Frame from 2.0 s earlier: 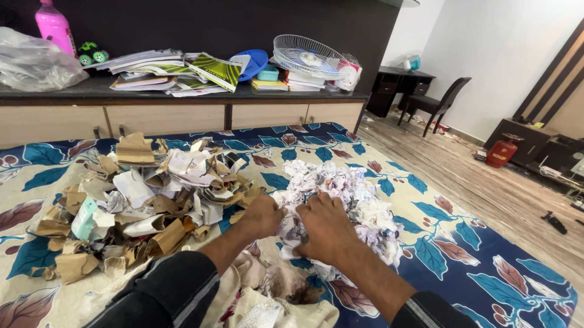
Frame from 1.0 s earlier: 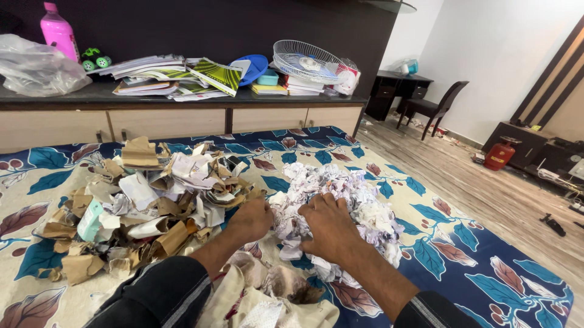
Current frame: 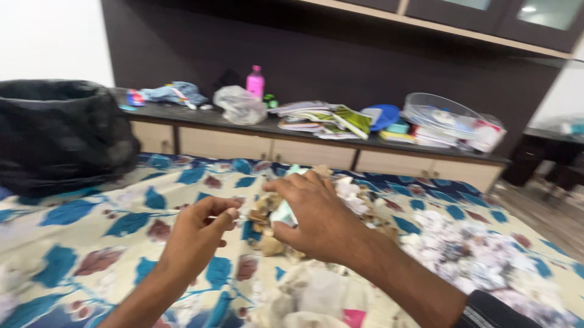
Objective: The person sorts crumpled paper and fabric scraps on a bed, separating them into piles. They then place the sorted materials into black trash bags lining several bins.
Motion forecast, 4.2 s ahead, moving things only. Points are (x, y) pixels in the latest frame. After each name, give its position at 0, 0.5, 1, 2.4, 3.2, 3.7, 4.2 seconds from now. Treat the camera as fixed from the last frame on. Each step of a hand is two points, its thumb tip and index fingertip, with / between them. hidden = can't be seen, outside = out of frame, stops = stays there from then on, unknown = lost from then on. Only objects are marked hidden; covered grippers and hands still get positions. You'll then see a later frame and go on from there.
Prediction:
small cream fabric scrap: hidden hidden (10, 265) (88, 251) (127, 280) (199, 316) outside
crumpled white paper piece: hidden outside outside outside (41, 301) (68, 309) (68, 309)
crumpled white paper piece: hidden hidden (10, 301) (39, 288) (62, 310) (78, 325) (78, 325)
left hand: (234, 212)/(238, 209) (44, 248)/(54, 243) (5, 289)/outside (47, 291)/(31, 264) (125, 300)/(129, 275) (198, 323)/(198, 294) outside/(282, 315)
right hand: (276, 226)/(269, 185) (114, 246)/(106, 208) (57, 269)/(48, 238) (102, 244)/(89, 237) (129, 277)/(131, 247) (213, 326)/(197, 314) outside

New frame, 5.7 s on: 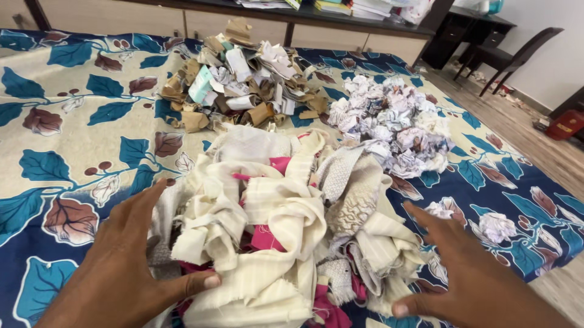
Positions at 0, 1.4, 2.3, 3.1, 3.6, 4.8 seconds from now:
pile of cream fabric scraps: (278, 228) (277, 198) (259, 195) (221, 170) stops
left hand: (210, 277)/(160, 180) (232, 259)/(214, 179) (220, 255)/(192, 163) (157, 249)/(153, 177) outside outside
right hand: (399, 299)/(414, 215) (331, 250)/(332, 197) (229, 186)/(238, 165) (196, 156)/(209, 142) outside outside

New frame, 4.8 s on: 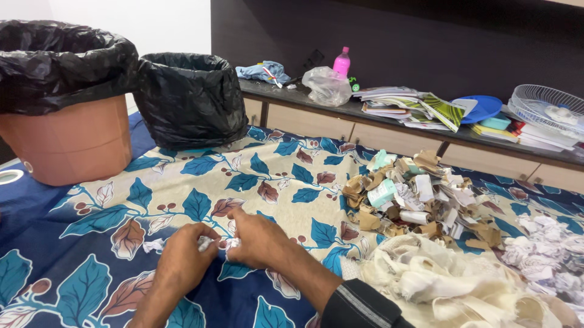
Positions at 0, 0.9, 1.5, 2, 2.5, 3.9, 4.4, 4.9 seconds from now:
crumpled white paper piece: (206, 243) (381, 208) outside outside hidden hidden hidden hidden
crumpled white paper piece: (232, 244) (433, 214) outside outside outside hidden hidden hidden
tiny white paper scrap: (153, 246) (153, 246) (153, 246) (153, 246) (153, 246) (153, 246) (153, 246) (168, 246)
left hand: (215, 246)/(212, 239) (386, 191)/(382, 194) outside outside outside (289, 193)/(295, 182) (153, 253)/(160, 230) (180, 247)/(176, 242)
right hand: (230, 255)/(232, 214) (433, 203)/(428, 201) outside outside outside (334, 206)/(324, 192) (217, 238)/(210, 225) (218, 244)/(213, 231)

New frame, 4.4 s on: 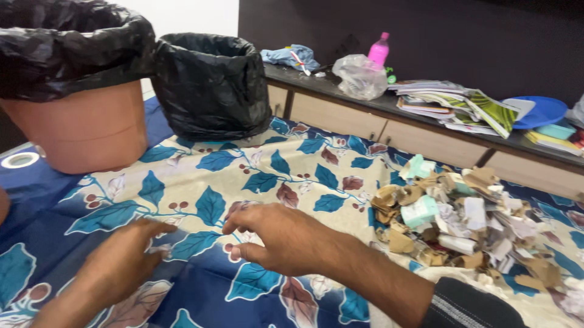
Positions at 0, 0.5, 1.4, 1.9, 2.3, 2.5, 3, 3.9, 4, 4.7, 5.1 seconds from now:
tiny white paper scrap: (162, 249) (183, 250) (489, 227) outside outside outside hidden hidden hidden hidden hidden
left hand: (168, 253)/(176, 228) (195, 251)/(192, 244) (447, 235)/(438, 239) (461, 266)/(453, 269) (450, 276)/(439, 272) (447, 275)/(437, 274) (452, 285)/(441, 279) outside outside outside outside
right hand: (235, 254)/(228, 235) (235, 261)/(231, 242) (493, 235)/(491, 229) outside outside outside outside outside outside outside outside

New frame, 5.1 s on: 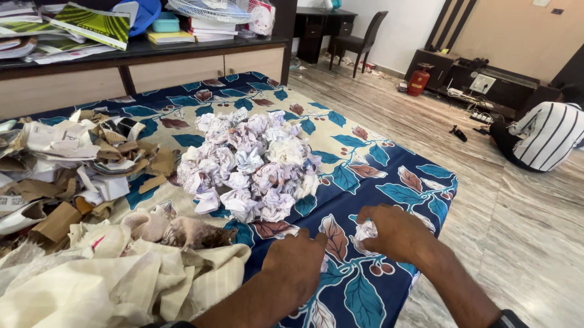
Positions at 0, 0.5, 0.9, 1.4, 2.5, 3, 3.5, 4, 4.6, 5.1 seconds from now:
pile of cream fabric scraps: (123, 273) (123, 273) (123, 273) (123, 273) (123, 273) (123, 273) (123, 273) (51, 320) outside outside
crumpled white paper ball: (321, 262) (270, 180) (235, 125) (225, 140) hidden hidden hidden hidden hidden hidden
crumpled white paper ball: (366, 233) (310, 166) (269, 137) (270, 144) (268, 140) (220, 132) hidden hidden hidden hidden
small white cardboard piece: hidden hidden hidden hidden hidden hidden hidden (60, 242) (48, 247) (39, 251)
left hand: (309, 275)/(317, 242) (281, 193)/(275, 168) (230, 143)/(219, 113) (230, 166)/(209, 130) (219, 134)/(190, 139) (187, 124)/(168, 124) (50, 218)/(38, 210) outside/(50, 299) outside outside
right hand: (362, 245)/(362, 220) (302, 172)/(315, 157) (255, 149)/(263, 123) (256, 172)/(262, 123) (252, 166)/(264, 119) (182, 161)/(201, 98) (77, 235)/(109, 185) (77, 266)/(103, 252) (38, 257)/(78, 251) (48, 252)/(78, 253)

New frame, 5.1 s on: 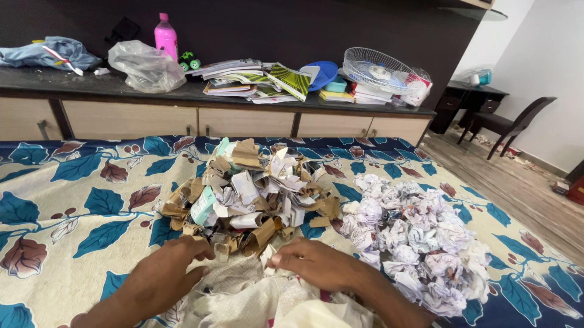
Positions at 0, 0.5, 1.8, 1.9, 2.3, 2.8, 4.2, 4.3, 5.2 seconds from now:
small white cardboard piece: (268, 259) (266, 259) (276, 207) (274, 197) (273, 212) hidden hidden hidden hidden
folded white cardboard strip: hidden hidden (248, 245) (245, 245) (241, 240) (240, 223) (202, 259) hidden hidden
left hand: (206, 272)/(209, 259) (187, 282)/(186, 256) (256, 262)/(234, 239) (254, 261)/(236, 236) (238, 258)/(232, 235) (226, 228)/(230, 217) (72, 266)/(57, 247) (1, 273)/outside outside
right hand: (275, 262)/(276, 266) (274, 261)/(273, 266) (288, 220)/(289, 211) (285, 211)/(287, 205) (274, 218)/(274, 211) (278, 215)/(275, 208) (172, 233)/(174, 224) (120, 244)/(125, 234) outside

